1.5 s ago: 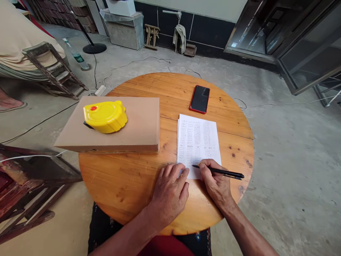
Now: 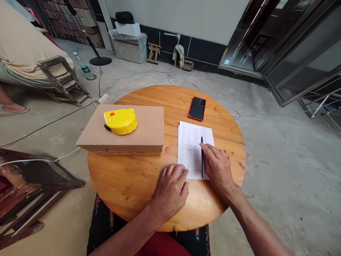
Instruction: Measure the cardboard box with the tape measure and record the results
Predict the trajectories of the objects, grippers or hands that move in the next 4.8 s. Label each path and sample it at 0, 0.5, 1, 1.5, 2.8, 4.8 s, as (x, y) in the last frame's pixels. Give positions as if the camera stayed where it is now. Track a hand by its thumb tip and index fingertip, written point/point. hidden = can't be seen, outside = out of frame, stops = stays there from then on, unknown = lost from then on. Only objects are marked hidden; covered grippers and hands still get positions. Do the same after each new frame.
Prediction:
black pen: (202, 157) (193, 154) stops
yellow tape measure: (121, 121) (121, 121) (121, 121) (121, 121) (194, 177) outside
brown cardboard box: (124, 131) (124, 131) (124, 131) (124, 131) (127, 167) (123, 157)
left hand: (185, 181)/(190, 173) (182, 183)/(188, 178) (182, 184)/(185, 170) (166, 193)/(170, 178) (90, 189)/(82, 171) outside
right hand: (206, 155)/(197, 146) (221, 170)/(214, 159) (217, 174)/(215, 163) (218, 177)/(216, 167) (206, 184)/(195, 161) unknown

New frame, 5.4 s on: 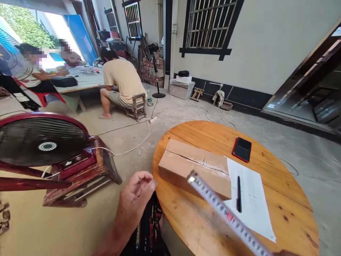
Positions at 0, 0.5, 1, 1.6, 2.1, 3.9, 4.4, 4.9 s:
yellow tape measure: (244, 223) (280, 194) (257, 174) (255, 172) (254, 172) (255, 171) hidden hidden
left hand: (154, 181)/(153, 180) (171, 157)/(165, 147) (169, 157)/(164, 144) (169, 157)/(168, 145) (170, 157)/(167, 145) (168, 158)/(159, 142) (169, 158)/(165, 144) (170, 159)/(165, 147)

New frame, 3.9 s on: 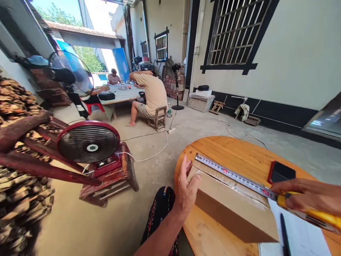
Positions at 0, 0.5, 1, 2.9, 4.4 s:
yellow tape measure: (312, 212) hidden hidden hidden outside
brown cardboard box: (232, 201) (230, 201) (228, 191) (226, 191) (217, 184)
left hand: (196, 176)/(186, 157) (197, 176)/(191, 159) (199, 177)/(192, 163) (202, 191)/(191, 168) (191, 184)/(186, 170)

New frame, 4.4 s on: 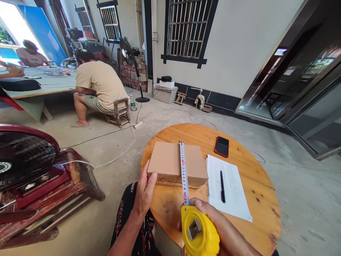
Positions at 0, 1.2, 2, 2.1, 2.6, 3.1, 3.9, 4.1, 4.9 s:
black pen: (222, 187) (222, 187) (222, 187) (222, 187) (222, 187) (222, 187) (222, 187) (222, 187) (242, 188)
yellow tape measure: (199, 232) (192, 232) (206, 254) outside (202, 239) (188, 179) (182, 149) stops
brown cardboard box: (177, 164) (178, 164) (178, 163) (178, 163) (178, 163) (178, 163) (178, 164) (172, 158) (169, 155)
left hand: (153, 171)/(149, 160) (154, 171)/(150, 160) (140, 168)/(137, 156) (143, 169)/(142, 160) (169, 205)/(171, 199) (158, 205)/(161, 192) (156, 181)/(147, 170) (158, 175)/(148, 163) (202, 224)/(210, 219)
right hand: (195, 198)/(184, 209) (193, 202)/(181, 208) outside/(186, 254) outside outside/(191, 230) (187, 190)/(181, 171) (203, 176)/(204, 167) (197, 175)/(196, 164) (242, 190)/(237, 190)

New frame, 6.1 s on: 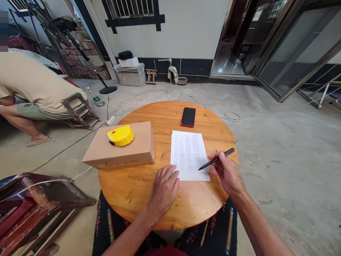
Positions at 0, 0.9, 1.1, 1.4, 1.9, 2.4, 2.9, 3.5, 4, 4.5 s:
black pen: (216, 159) (201, 173) (223, 169) (219, 168) (216, 170) (215, 172) (219, 179) (214, 175) (203, 171) (203, 171)
left hand: (175, 179)/(180, 174) (174, 183)/(179, 177) (174, 183)/(178, 179) (174, 182)/(178, 178) (175, 184)/(180, 181) (175, 185)/(181, 182) (180, 188)/(179, 186) (178, 187)/(181, 184) (175, 186)/(183, 179) (175, 185)/(183, 179)
right hand: (218, 153)/(209, 159) (196, 170)/(195, 168) (214, 164)/(212, 162) (213, 164)/(211, 163) (210, 167)/(207, 165) (207, 168)/(206, 166) (206, 173)/(207, 168) (201, 171)/(203, 170) (193, 167)/(190, 168) (190, 168)/(191, 173)

